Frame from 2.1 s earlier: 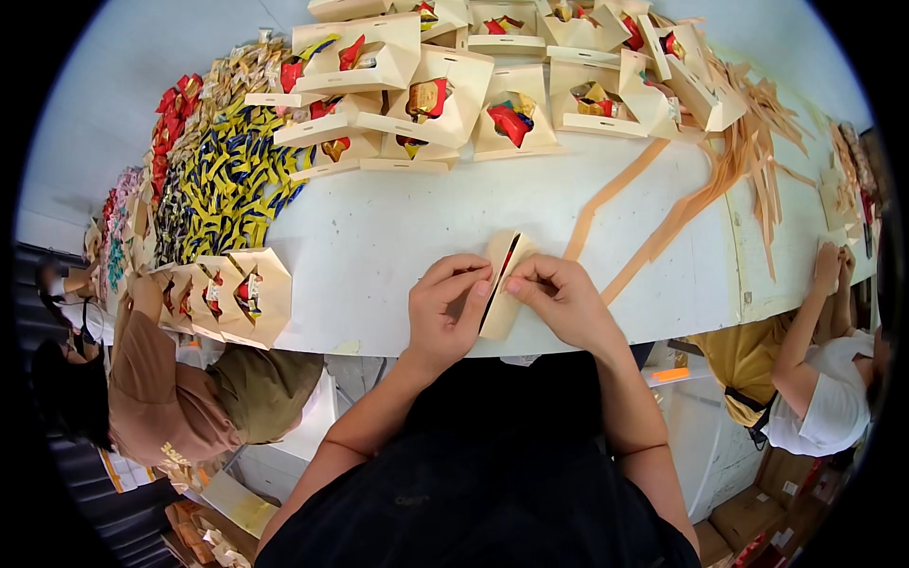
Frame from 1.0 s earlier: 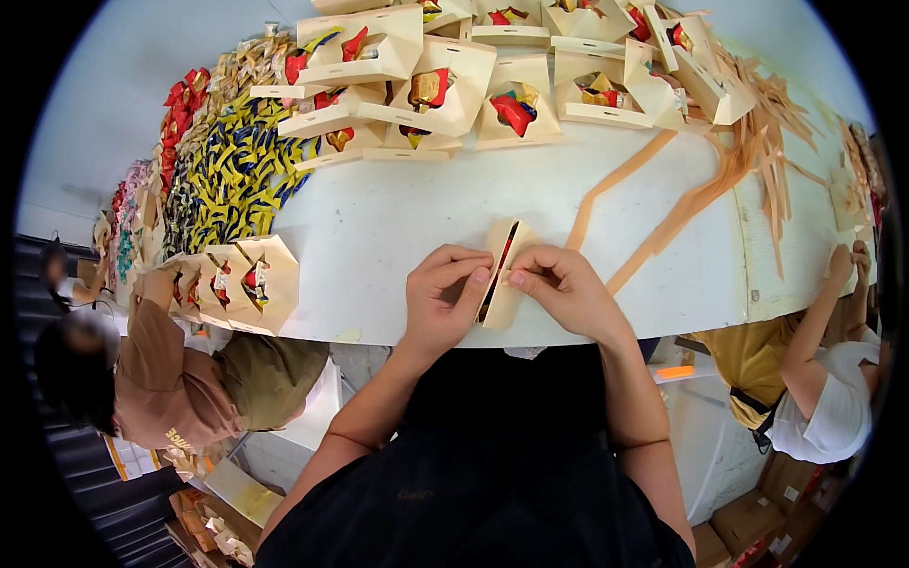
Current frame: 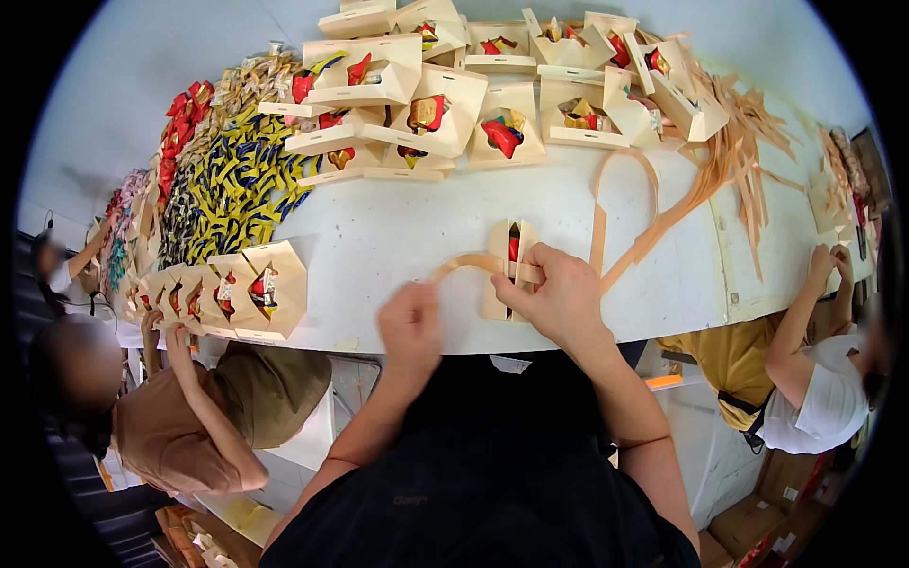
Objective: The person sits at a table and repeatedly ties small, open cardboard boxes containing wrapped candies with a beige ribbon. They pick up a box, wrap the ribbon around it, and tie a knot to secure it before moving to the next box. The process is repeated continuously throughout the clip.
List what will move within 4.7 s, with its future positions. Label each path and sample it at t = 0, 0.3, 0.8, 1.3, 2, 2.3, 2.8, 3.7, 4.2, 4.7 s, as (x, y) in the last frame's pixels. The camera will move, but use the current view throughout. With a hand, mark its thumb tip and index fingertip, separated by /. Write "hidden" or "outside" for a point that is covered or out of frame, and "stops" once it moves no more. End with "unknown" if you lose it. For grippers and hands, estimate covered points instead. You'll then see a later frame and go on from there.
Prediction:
beige cardboard candy box: (510, 270) (507, 267) (517, 268) (513, 267) (519, 276) (519, 277) (523, 276) (527, 307) (529, 298) (540, 302)
beige satin ribbon: (528, 271) (525, 267) (539, 241) (513, 194) (529, 244) (526, 253) (523, 299) (512, 302) (525, 291) (541, 297)
left hand: (431, 288)/(430, 305) (485, 245)/(496, 248) (522, 247)/(527, 242) (504, 235)/(518, 262) (514, 262)/(529, 271) (508, 248)/(532, 255) (521, 278)/(535, 274) (512, 303)/(525, 290) (444, 279)/(480, 293) (481, 302)/(479, 271)
right hand: (498, 281)/(533, 279) (499, 280)/(532, 275) (561, 241)/(629, 223) (578, 169)/(611, 140) (545, 219)/(546, 213) (530, 199)/(529, 208) (538, 293)/(543, 269) (532, 290)/(523, 291) (616, 268)/(597, 286) (614, 306)/(639, 285)

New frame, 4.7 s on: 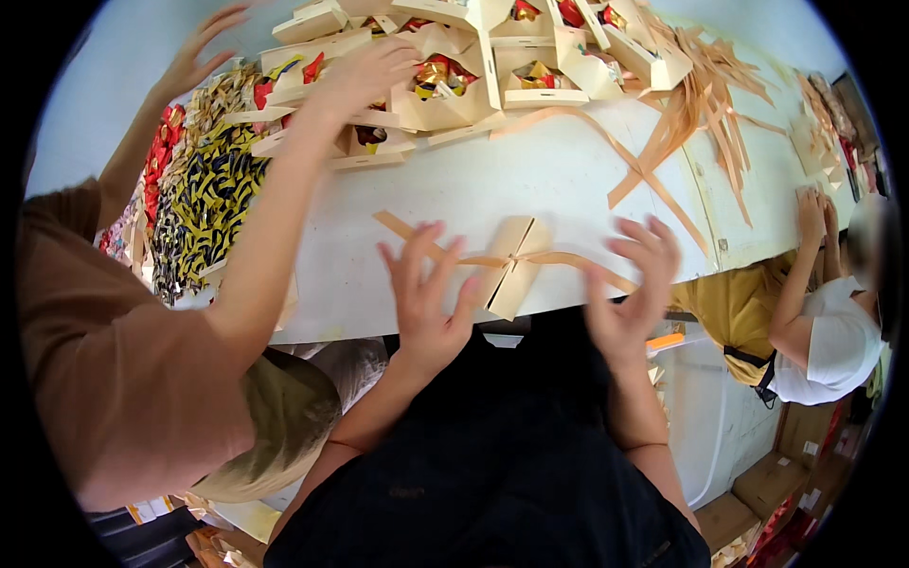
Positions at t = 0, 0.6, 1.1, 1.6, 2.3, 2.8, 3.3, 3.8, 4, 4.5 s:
beige cardboard candy box: (513, 266) (496, 256) (509, 268) (506, 257) (508, 261) (669, 373) hidden hidden hidden hidden
beige satin ribbon: (513, 260) (481, 252) (518, 263) (513, 252) (516, 262) (671, 375) hidden hidden hidden hidden
beige cardboard candy box: hidden hidden hidden hidden (343, 25) (343, 25) (359, 21) (358, 1) (455, 136) (508, 254)
left hand: (454, 273)/(445, 241) (437, 295)/(441, 293) (502, 267)/(509, 250) (497, 251)/(488, 237) (499, 256)/(504, 256) (386, 141)/(377, 124) (361, 61)/(344, 67) (339, 64)/(348, 43) (432, 207)/(438, 195) (502, 284)/(501, 259)
right hand: (586, 258)/(609, 234) (508, 255)/(516, 255) (539, 269)/(540, 281) (527, 274)/(530, 267) (509, 268)/(516, 256) (690, 381)/(702, 374) (631, 324)/(640, 308) (619, 191)/(622, 190) (635, 111)/(585, 115) (532, 229)/(522, 220)

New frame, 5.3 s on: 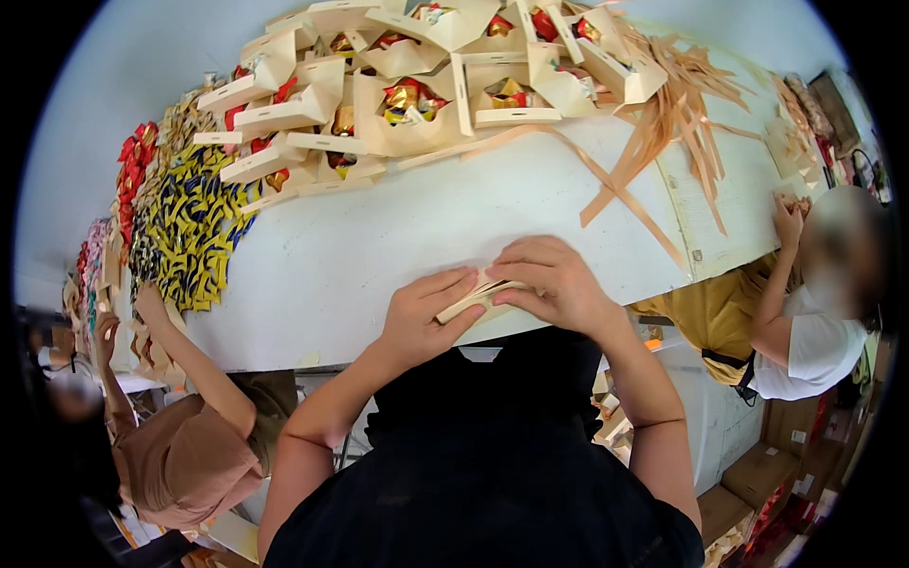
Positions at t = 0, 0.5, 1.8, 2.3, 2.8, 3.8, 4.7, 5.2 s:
beige cardboard candy box: (480, 298) (440, 275) (446, 272) (446, 273) (440, 275) (459, 278) (463, 285) (455, 282)
beige satin ribbon: (588, 160) (591, 162) (515, 342) (570, 325) (558, 330) (473, 279) (447, 230) (490, 256)
left hand: (479, 310)/(477, 275) (435, 290)/(417, 268) (448, 289)/(431, 272) (444, 290)/(431, 270) (445, 291)/(434, 278) (388, 308)/(399, 314) (456, 257)/(465, 251) (450, 255)/(469, 257)
right hand: (506, 289)/(502, 265) (669, 252)/(673, 255) (468, 294)/(468, 273) (467, 290)/(467, 301) (449, 279)/(454, 287) (449, 283)/(485, 290) (439, 226)/(441, 246) (476, 269)/(474, 251)

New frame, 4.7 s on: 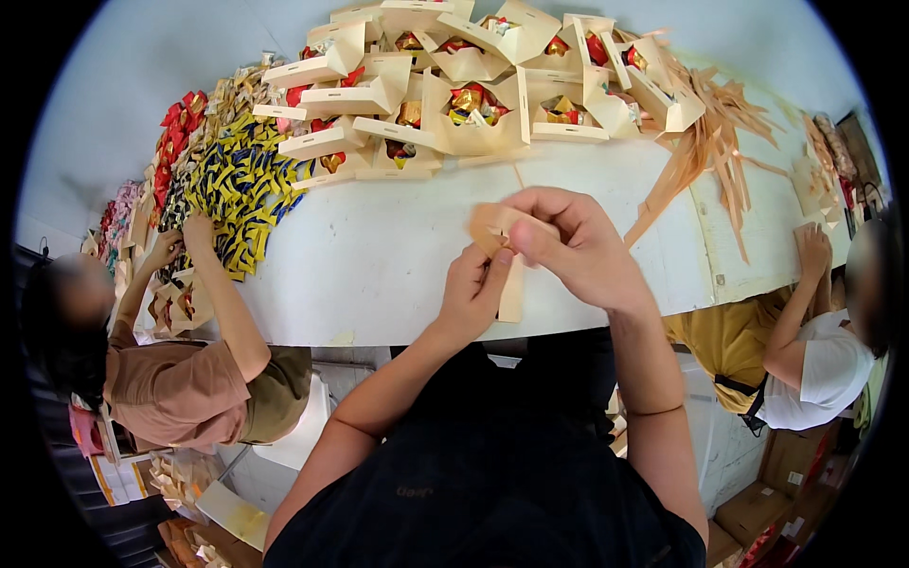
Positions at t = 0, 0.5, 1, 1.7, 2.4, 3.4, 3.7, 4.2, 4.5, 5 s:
beige satin ribbon: (500, 227) (535, 258) (506, 289) (500, 276) (516, 280) (532, 282) (527, 280) stops
left hand: (504, 254)/(512, 250) (500, 251)/(516, 256) (513, 271)/(524, 263) (486, 268)/(515, 243) (450, 320)/(444, 344) (520, 295)/(529, 286) (510, 282)/(498, 263) (513, 284)/(515, 267) (513, 284)/(520, 272) (510, 275)/(515, 278)
right hand: (507, 215)/(503, 235) (524, 265)/(524, 249) (513, 274)/(519, 260) (535, 255)/(521, 256) (588, 270)/(598, 267) (549, 265)/(557, 270) (533, 305)/(537, 298) (528, 295)/(531, 285) (516, 282)/(528, 270) (526, 284)/(527, 272)

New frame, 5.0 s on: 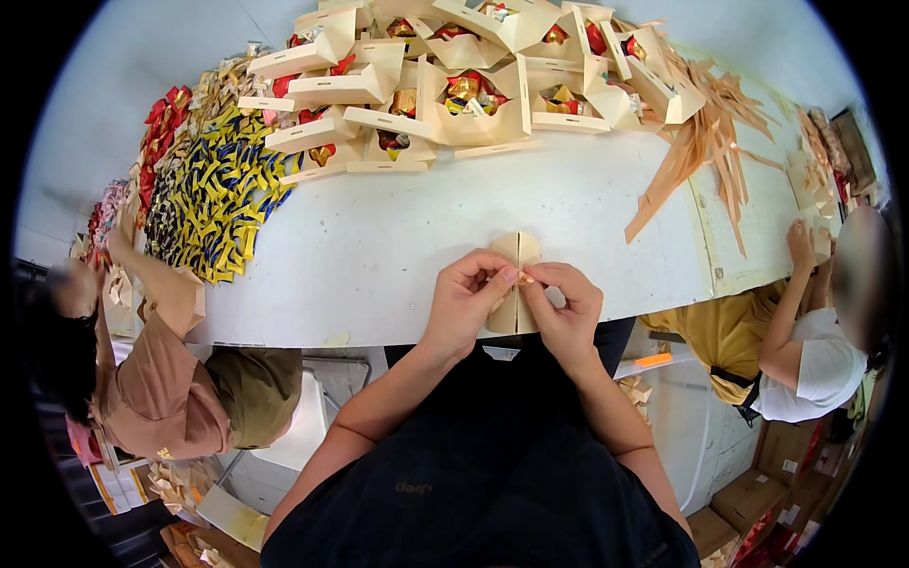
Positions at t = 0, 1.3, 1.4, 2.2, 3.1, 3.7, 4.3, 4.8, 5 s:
beige cardboard candy box: (516, 283) (521, 282) (521, 282) (667, 356) hidden hidden hidden hidden hidden
beige satin ribbon: (523, 277) (526, 284) (525, 284) (659, 376) hidden hidden hidden hidden hidden
beige cardboard candy box: (474, 101) (474, 101) (474, 101) (474, 101) (494, 105) (523, 300) (514, 299) (536, 294) (532, 297)
left hand: (510, 270)/(514, 273) (518, 275)/(522, 276) (511, 271)/(516, 274) (473, 229)/(485, 224) (435, 238)/(448, 241) (517, 283)/(524, 270) (515, 306)/(528, 271) (529, 329)/(531, 265) (533, 337)/(526, 267)
right hand: (526, 279)/(527, 267) (536, 282)/(536, 271) (538, 284)/(539, 274) (655, 396)/(687, 311) (566, 114)/(556, 106) (533, 327)/(541, 309) (522, 300)/(536, 286) (564, 289)/(567, 264) (543, 273)/(542, 262)

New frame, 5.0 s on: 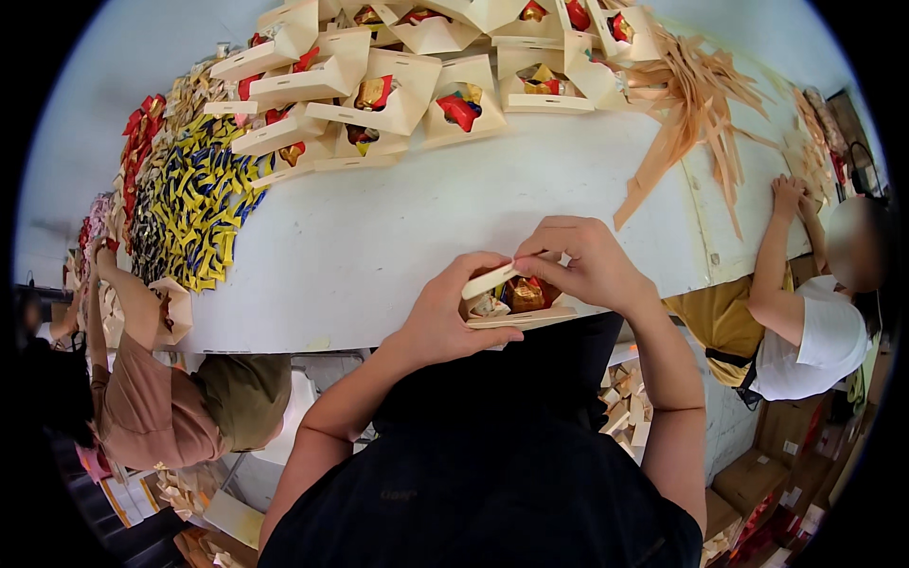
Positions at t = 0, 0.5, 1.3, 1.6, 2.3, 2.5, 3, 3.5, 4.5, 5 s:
beige cardboard candy box: (514, 295) (505, 310) (510, 309) (506, 301) (506, 302) (505, 299) (511, 298) (505, 297) (488, 304) (494, 298)
beige satin ribbon: hidden hidden hidden hidden (658, 162) (643, 165) (726, 114) (669, 281) (607, 315) (513, 293)
left hand: (518, 335)/(508, 262) (507, 309)/(506, 275) (521, 306)/(511, 270) (511, 298)/(510, 262) (505, 310)/(502, 268) (506, 312)/(501, 269) (506, 311)/(503, 266) (501, 304)/(496, 270) (472, 302)/(480, 283) (414, 255)/(423, 257)
right hand: (526, 267)/(525, 256) (532, 318)/(527, 287) (530, 301)/(542, 273) (532, 286)/(534, 262) (652, 178)/(649, 170) (646, 171)/(647, 166) (787, 74)/(774, 81) (590, 302)/(587, 294) (494, 294)/(497, 303) (485, 299)/(518, 300)

